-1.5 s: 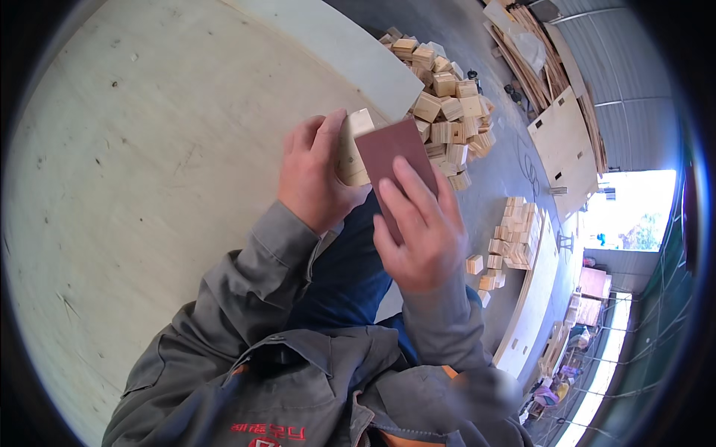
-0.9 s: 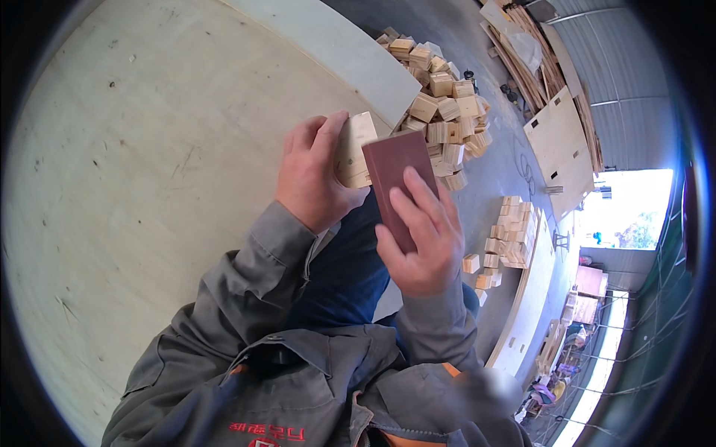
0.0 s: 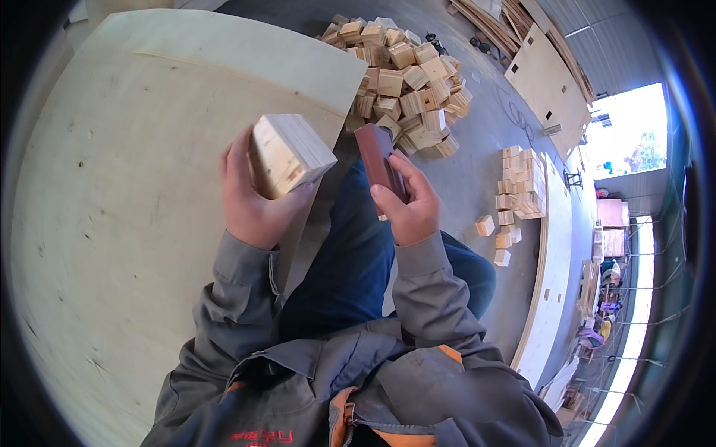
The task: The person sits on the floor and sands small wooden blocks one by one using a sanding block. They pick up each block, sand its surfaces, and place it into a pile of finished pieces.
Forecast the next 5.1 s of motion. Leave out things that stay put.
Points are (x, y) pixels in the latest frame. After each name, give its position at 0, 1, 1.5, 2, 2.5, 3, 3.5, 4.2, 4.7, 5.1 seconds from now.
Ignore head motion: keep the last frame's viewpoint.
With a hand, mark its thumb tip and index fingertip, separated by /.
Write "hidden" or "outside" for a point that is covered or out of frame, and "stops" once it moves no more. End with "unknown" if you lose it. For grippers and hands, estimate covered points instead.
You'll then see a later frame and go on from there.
maroon sanding block: (380, 168) (312, 134) stops
pale plywood block: (290, 154) (211, 149) (248, 156) (296, 165) (490, 175) (427, 321) (395, 312) (514, 234) hidden hidden
left hand: (299, 183)/(251, 126) (178, 166)/(246, 125) (183, 175)/(226, 126) (246, 193)/(257, 150) (225, 167)/(243, 117) (243, 166)/(241, 130) (297, 172)/(296, 140) (313, 182)/(314, 153) (303, 211)/(300, 177) (253, 243)/(235, 208)
right hand: (373, 191)/(388, 162) (329, 147)/(346, 113) (328, 189)/(366, 111) (304, 230)/(359, 119) (504, 186)/(516, 175) (435, 318)/(424, 325) (405, 311)/(392, 312) (489, 252)/(481, 252) (438, 298)/(430, 297) (478, 246)/(471, 246)

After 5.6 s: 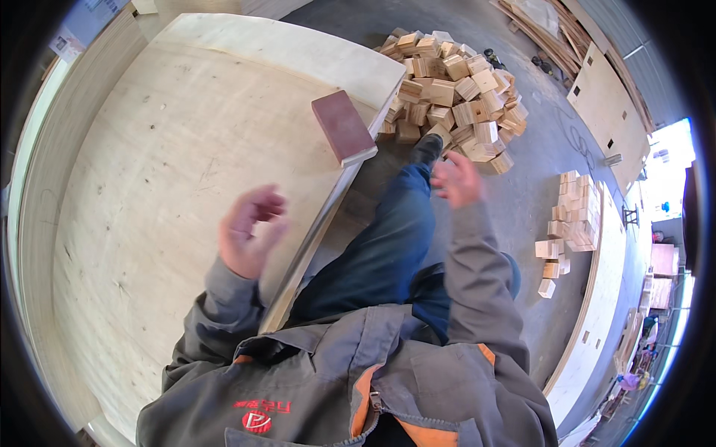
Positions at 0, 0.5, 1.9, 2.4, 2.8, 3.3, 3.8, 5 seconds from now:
maroon sanding block: (343, 127) (344, 129) (357, 96) (337, 110) (291, 129) (292, 144) (331, 120) (420, 133)
left hand: (281, 220)/(274, 189) (366, 305)/(381, 276) (367, 308)/(381, 273) (361, 309)/(375, 272) (359, 307)/(370, 271) (362, 302)/(373, 266) (360, 308)/(372, 272) (367, 302)/(380, 267)
right hand: (437, 166)/(445, 154) (362, 139)/(382, 142) (370, 114)/(392, 111) (354, 129)/(372, 126) (303, 154)/(325, 149) (306, 173)/(328, 161) (344, 149)/(369, 140) (446, 148)/(440, 151)

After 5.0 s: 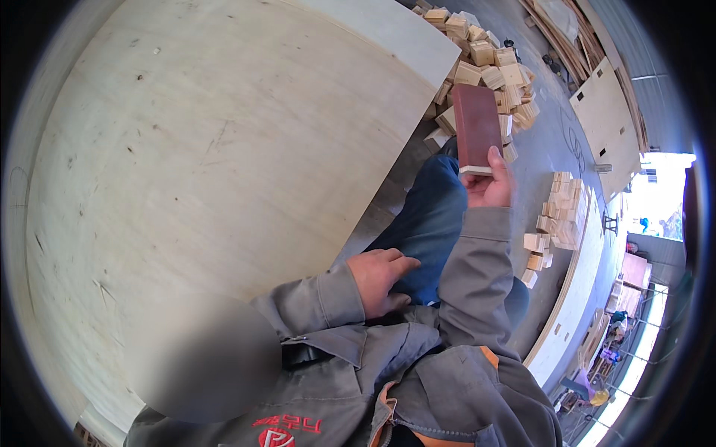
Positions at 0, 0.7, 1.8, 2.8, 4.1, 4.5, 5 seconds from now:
maroon sanding block: (478, 129) (284, 204) (310, 204) (310, 204) (473, 142) (534, 187) (524, 193)
left hand: (402, 301)/(417, 263) (405, 300)/(422, 265) (392, 298)/(403, 264) (390, 299)/(411, 265) (403, 313)/(415, 281) (399, 318)/(414, 280) (399, 313)/(416, 274)
right hand: (495, 147)/(484, 147) (314, 216)/(315, 201) outside outside (454, 163)/(495, 119) (525, 188)/(551, 175) (513, 199)/(543, 184)

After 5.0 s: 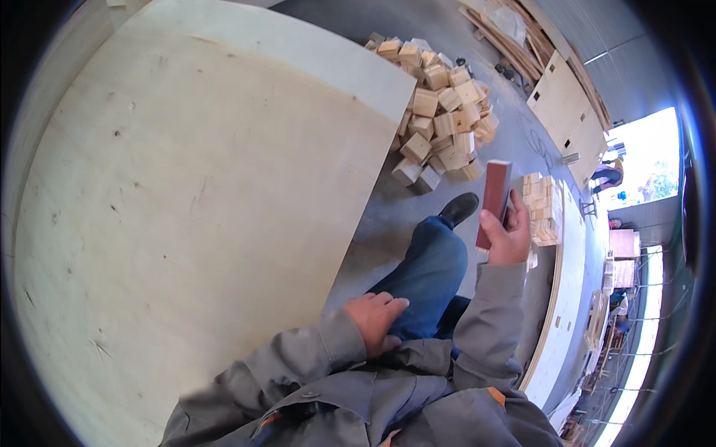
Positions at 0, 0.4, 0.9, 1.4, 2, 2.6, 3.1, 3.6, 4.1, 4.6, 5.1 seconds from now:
maroon sanding block: (493, 205) (492, 201) (491, 200) (512, 220) (518, 203) (520, 224) (502, 214) (488, 214) (479, 207) (485, 209) (472, 175)
left hand: (395, 341)/(404, 301) (394, 344)/(402, 312) (400, 344)/(403, 320) (411, 341)/(414, 323) (416, 328)/(418, 315) (428, 326)/(431, 312) (427, 322)/(430, 312) (430, 300)/(439, 286) (428, 298)/(432, 290) (439, 299)/(443, 289) (441, 281)/(449, 269)
right hand: (484, 212)/(510, 191) (485, 205)/(507, 183) (483, 208)/(506, 177) (506, 225)/(526, 195) (516, 206)/(526, 186) (516, 227)/(528, 209) (499, 217)/(511, 204) (485, 217)/(497, 208) (476, 212)/(491, 199) (482, 215)/(496, 201) (467, 184)/(484, 168)

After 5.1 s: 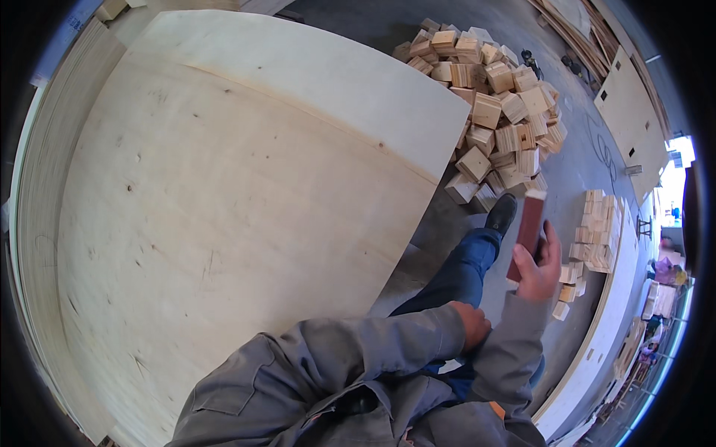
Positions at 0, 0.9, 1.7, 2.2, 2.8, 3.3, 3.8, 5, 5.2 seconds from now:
maroon sanding block: (526, 236) (432, 103) stops
left hand: (467, 339)/(479, 325) (468, 335)/(480, 322) (486, 212)/(488, 192) (463, 198)/(469, 191) (461, 231)/(457, 214) (441, 220)/(449, 214) (479, 249)/(478, 226) (392, 239)/(366, 197) (393, 235)/(375, 198)
right hand: (517, 247)/(543, 221) (485, 155)/(512, 123) (439, 298)/(444, 291) (407, 300)/(412, 294) (398, 307)/(404, 301) (412, 302)/(417, 295) (438, 259)/(444, 251) (559, 208)/(557, 197) (542, 212)/(542, 201)

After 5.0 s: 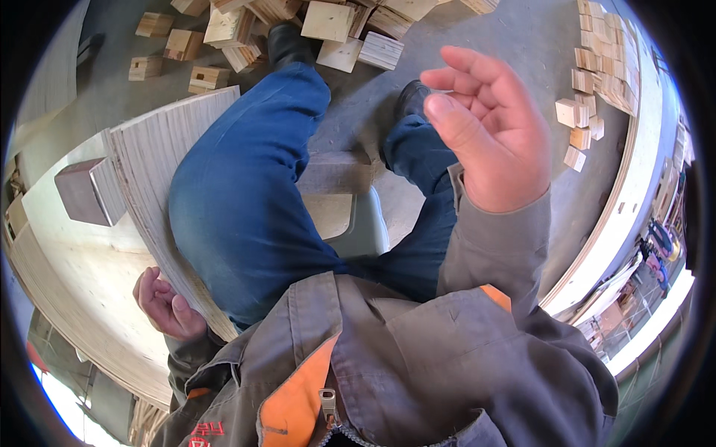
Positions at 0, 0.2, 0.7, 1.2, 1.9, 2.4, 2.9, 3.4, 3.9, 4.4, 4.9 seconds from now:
maroon sanding block: (89, 192) (89, 192) (89, 192) (89, 192) (89, 192) (89, 192) (89, 192) (89, 192) (78, 186) (609, 375) (414, 344)
plywood block with brown stripe: (328, 20) (328, 20) (328, 20) (328, 20) (345, 28) (169, 55) (109, 288) (87, 243) (86, 229) (88, 213) (93, 249)
left hand: (170, 297)/(143, 265) (165, 297)/(145, 266) (158, 262)/(143, 244) (171, 282)/(155, 264) (179, 296)/(162, 277) (180, 276)/(147, 257) (139, 340)/(87, 243) (94, 286)/(77, 244) (89, 272)/(71, 233) (90, 258)/(72, 222) (116, 282)/(69, 250)
right hand: (430, 99)/(441, 54) (393, 113)/(408, 71) (350, 131)/(365, 85) (355, 61)/(380, 9) (357, 48)/(372, 17) (228, 93)/outside (172, 320)/(92, 228) (106, 204)/(49, 147) (88, 223)/(109, 76) (618, 371)/(665, 308) (458, 380)/(462, 191)

